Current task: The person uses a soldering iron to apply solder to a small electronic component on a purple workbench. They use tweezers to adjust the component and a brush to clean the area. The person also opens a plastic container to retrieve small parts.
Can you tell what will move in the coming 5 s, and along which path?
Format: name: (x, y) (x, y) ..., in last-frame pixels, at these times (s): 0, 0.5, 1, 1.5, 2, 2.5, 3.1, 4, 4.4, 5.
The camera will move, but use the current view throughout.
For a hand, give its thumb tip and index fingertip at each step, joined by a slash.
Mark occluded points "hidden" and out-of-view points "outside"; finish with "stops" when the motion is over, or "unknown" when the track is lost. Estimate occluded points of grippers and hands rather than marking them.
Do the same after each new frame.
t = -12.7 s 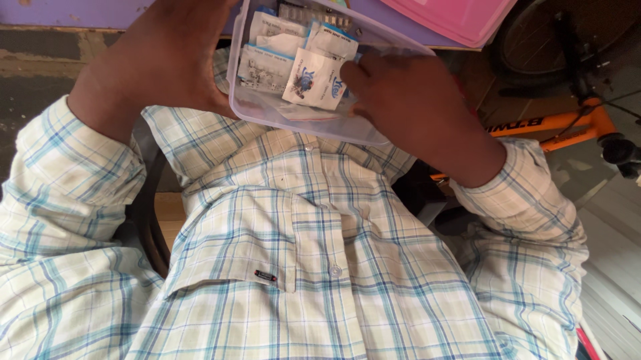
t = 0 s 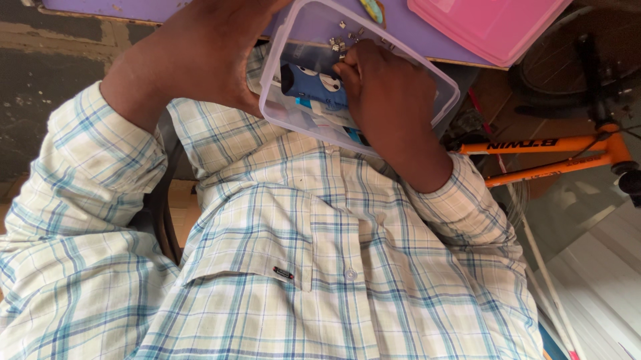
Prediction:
clear plastic container: hidden hidden (356, 80) (349, 84) (344, 82) (339, 82) (351, 93) (348, 95) (356, 86) (353, 87)
tiny metal connector: hidden hidden (341, 60) (358, 91) (413, 76) (418, 87) (508, 11) outside stops
bunch of blue and white parts packets: (317, 90) (315, 92) (313, 94) (313, 103) (320, 100) (320, 101) (323, 110) (326, 111) (332, 109) (350, 84)
right hand: (335, 68)/(355, 65) (333, 73)/(357, 59) (339, 67)/(355, 69) (362, 95)/(372, 89) (431, 75)/(422, 80) (434, 89)/(431, 98) (508, 10)/outside (474, 127)/(531, 71) (395, 202)/(413, 153) (399, 102)/(427, 94)

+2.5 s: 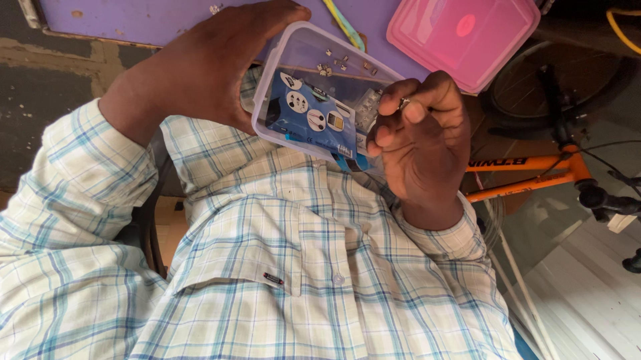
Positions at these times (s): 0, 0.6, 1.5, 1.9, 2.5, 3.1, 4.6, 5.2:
clear plastic container: (333, 98) (343, 107) (340, 110) (348, 102) (344, 102) (344, 102) (334, 115) (342, 114)
pink plastic lid: (463, 30) (463, 30) (463, 30) (463, 30) (463, 30) (470, 16) (337, 120) (355, 116)
tiny metal connector: (404, 103) (483, 38) outside stops
bunch of blue and white parts packets: (314, 115) (317, 123) (320, 124) (325, 122) (342, 99) (347, 99) hidden hidden
right hand: (420, 105)/(416, 113) (481, 39)/(497, 19) (455, 139)/(502, 90) (385, 209)/(401, 163) (387, 117)/(412, 109) (428, 98)/(492, 3) (411, 98)/(406, 78) (405, 121)/(419, 75)

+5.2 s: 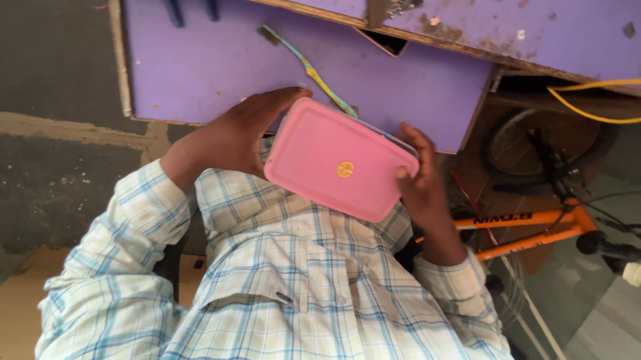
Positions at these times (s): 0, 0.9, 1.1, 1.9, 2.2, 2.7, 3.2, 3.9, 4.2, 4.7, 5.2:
clear plastic container: (340, 162) (347, 156) (342, 156) (377, 150) (411, 97) outside hidden hidden hidden hidden hidden
pink plastic lid: (340, 160) (354, 152) (349, 154) (386, 149) (428, 88) outside hidden hidden hidden hidden hidden
left hand: (286, 186)/(300, 91) (320, 204)/(335, 120) (313, 181)/(338, 119) (325, 173)/(299, 87) (327, 109)/(297, 31) outside (399, 42)/outside (449, 213)/(444, 163) (447, 229)/(443, 194) (407, 268)/(405, 247) (435, 181)/(438, 166)
right hand: (392, 165)/(402, 128) (406, 159)/(408, 138) (410, 156)/(400, 136) (423, 195)/(414, 159) (395, 182)/(519, 105) outside unknown

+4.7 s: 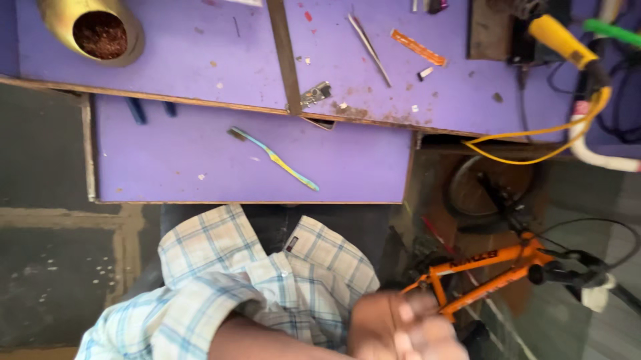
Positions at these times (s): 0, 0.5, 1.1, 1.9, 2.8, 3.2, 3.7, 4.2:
tiny metal connector: (343, 105) (343, 105) (342, 107) (340, 110) (286, 103) (277, 103) (278, 103) (285, 102)
small circuit board: (316, 95) (316, 95) (316, 95) (323, 105) (302, 99) (294, 98) (298, 100) (305, 102)
left hand: (346, 329)/(347, 309) (351, 257)/(351, 245) (318, 129)/(314, 112) (313, 126)/(315, 105) (305, 132)/(303, 112) (303, 132)/(303, 116) (306, 130)/(305, 116) (306, 134)/(308, 120)
right hand: (385, 296)/(400, 276) (333, 205)/(339, 194) (356, 116)/(359, 95) (365, 118)/(361, 115) (338, 120)/(332, 120) (333, 115)/(322, 113) (330, 115)/(323, 115) (396, 110)/(399, 109)

